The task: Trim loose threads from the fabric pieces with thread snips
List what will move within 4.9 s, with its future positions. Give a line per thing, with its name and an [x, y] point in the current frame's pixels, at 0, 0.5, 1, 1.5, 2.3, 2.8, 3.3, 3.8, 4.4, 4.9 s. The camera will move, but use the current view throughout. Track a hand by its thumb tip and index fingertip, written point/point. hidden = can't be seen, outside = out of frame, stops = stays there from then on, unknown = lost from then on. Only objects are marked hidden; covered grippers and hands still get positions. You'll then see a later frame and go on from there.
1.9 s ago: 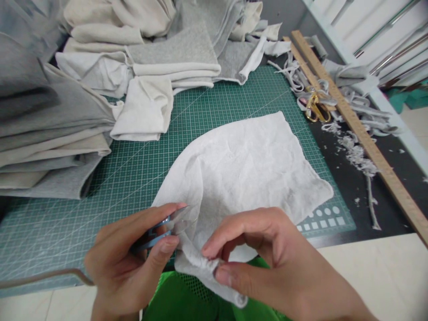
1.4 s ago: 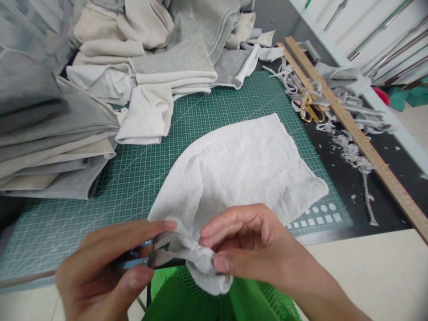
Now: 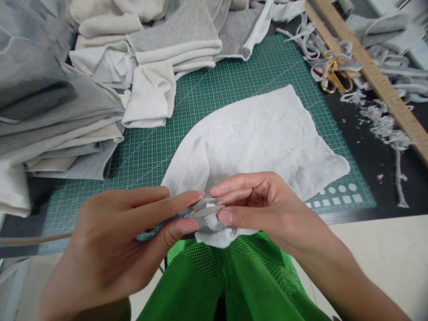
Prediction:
blue thread snips: [187, 215] [189, 191] [183, 187] [186, 189] [190, 193] [174, 191] [168, 193] [166, 193] [167, 192] [169, 195]
light grey fabric piece: [253, 150] [254, 149] [250, 154] [238, 169] [238, 169] [238, 169] [238, 169] [236, 154] [238, 157] [234, 159]
left hand: [191, 221]/[203, 198] [203, 193]/[213, 182] [192, 186]/[197, 177] unknown
right hand: [214, 219]/[211, 195] [218, 190]/[217, 175] [218, 193]/[217, 180] [347, 152]/[349, 143] outside outside [357, 159]/[358, 144] [213, 189]/[208, 190] [218, 199]/[222, 195] [218, 209]/[227, 200]

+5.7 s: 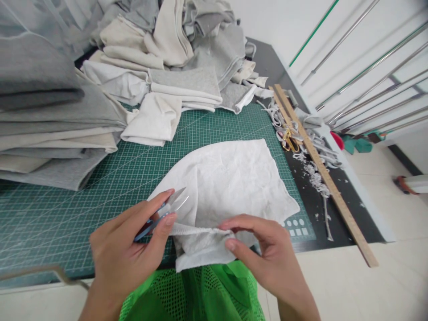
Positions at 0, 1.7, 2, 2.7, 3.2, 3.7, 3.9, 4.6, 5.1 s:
blue thread snips: [163, 212] [99, 238] [172, 241] [204, 226] [221, 219] [234, 234] [237, 230] [236, 225] [231, 228]
light grey fabric piece: [224, 190] [233, 199] [231, 198] [237, 203] [259, 202] [221, 193] [223, 192] [240, 198] [242, 202]
left hand: [170, 212]/[172, 195] [153, 235]/[139, 210] [204, 239]/[196, 218] unknown
right hand: [223, 239]/[222, 229] [237, 240]/[228, 225] [265, 214]/[252, 197] [296, 226]/[299, 214] [300, 223]/[302, 205] [276, 227]/[282, 195] [282, 228]/[285, 200] [317, 253]/[304, 221] [338, 271]/[331, 244]

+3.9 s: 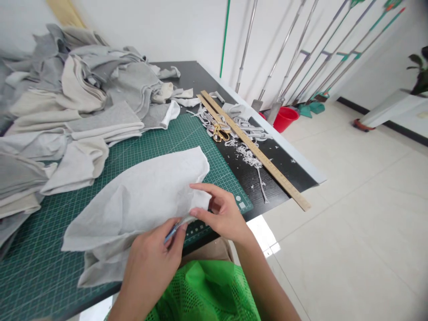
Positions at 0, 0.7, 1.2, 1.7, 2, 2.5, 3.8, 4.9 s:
blue thread snips: [174, 231] [155, 228] [152, 232] [153, 237] [153, 239] [154, 238] [152, 242] [149, 268]
light grey fabric piece: [137, 203] [145, 203] [143, 207] [145, 207] [143, 208] [142, 209] [149, 209] [148, 212]
left hand: [184, 225]/[182, 227] [170, 224]/[164, 241] [167, 228]/[166, 242] [166, 231]/[162, 249] [168, 233]/[161, 253] [167, 234]/[160, 253] [166, 234]/[158, 257] [139, 280]/[160, 237]
right hand: [190, 212]/[188, 188] [201, 221]/[200, 199] [203, 229]/[206, 209] [194, 223]/[199, 225] [191, 223]/[193, 203] [175, 228]/[170, 228] [180, 250]/[180, 244] [174, 257]/[175, 254]

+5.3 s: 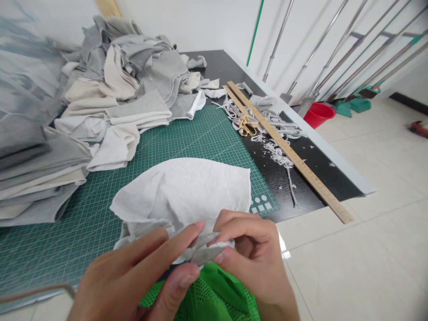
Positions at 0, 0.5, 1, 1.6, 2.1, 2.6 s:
blue thread snips: [191, 254] [196, 258] [199, 250] [196, 230] [177, 258] hidden
light grey fabric piece: [184, 198] [180, 201] [180, 200] [183, 192] [180, 199] [155, 206]
left hand: [179, 268]/[198, 231] [191, 273]/[204, 238] [189, 263]/[209, 237] [190, 239]/[203, 225] [196, 258]/[191, 244] unknown
right hand: [207, 255]/[208, 250] [208, 258]/[210, 252] [209, 250]/[210, 247] [212, 234]/[215, 228] [202, 247]/[203, 237] [226, 263]/[214, 233]

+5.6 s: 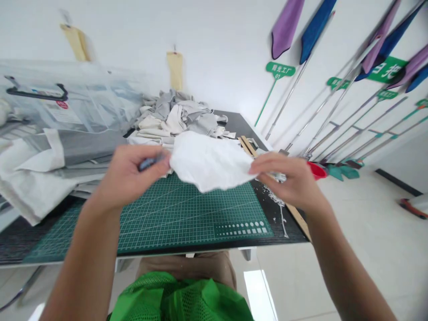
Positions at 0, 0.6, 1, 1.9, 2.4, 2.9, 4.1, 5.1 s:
blue thread snips: [151, 161] [189, 237] [185, 221] [182, 172] [205, 158] [210, 162] [224, 252] [214, 239]
light grey fabric piece: [211, 163] [211, 192] [211, 190] [222, 196] [222, 202] [227, 207] [221, 199] [217, 200]
left hand: [174, 160]/[164, 167] [195, 238]/[206, 236] [193, 221]/[200, 216] [183, 176]/[180, 169] [207, 160]/[205, 154] [215, 166]/[214, 162] [214, 252]/[224, 233] [211, 230]/[222, 212]
right hand: [258, 172]/[250, 175] [215, 278]/[208, 229] [201, 237]/[197, 226] [238, 232]/[236, 229] [251, 218]/[251, 219] [262, 231]/[272, 221] [240, 211]/[241, 205] [239, 215]/[239, 206]

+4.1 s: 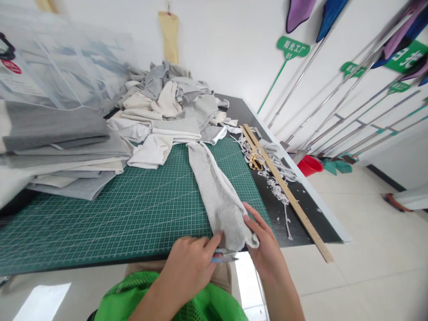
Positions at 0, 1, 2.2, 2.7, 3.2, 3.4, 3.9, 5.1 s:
blue thread snips: [222, 257] [212, 249] [171, 166] [164, 180] [162, 185] [162, 187] [166, 191] [183, 197]
light grey fabric piece: [221, 196] [217, 200] [212, 164] [211, 166] [204, 165] [206, 165] [210, 161] outside
left hand: [211, 256]/[222, 235] [208, 236]/[223, 217] [179, 166]/[182, 169] [175, 182]/[178, 179] [171, 184]/[176, 179] [173, 186]/[176, 179] [174, 190]/[178, 183] [179, 203]/[187, 191]
right hand: [244, 214]/[244, 203] [244, 221]/[243, 209] [202, 172]/[198, 165] [193, 167]/[194, 157] [198, 163]/[203, 151] [199, 189]/[206, 167] [210, 176]/[206, 169] [44, 59]/[41, 55]

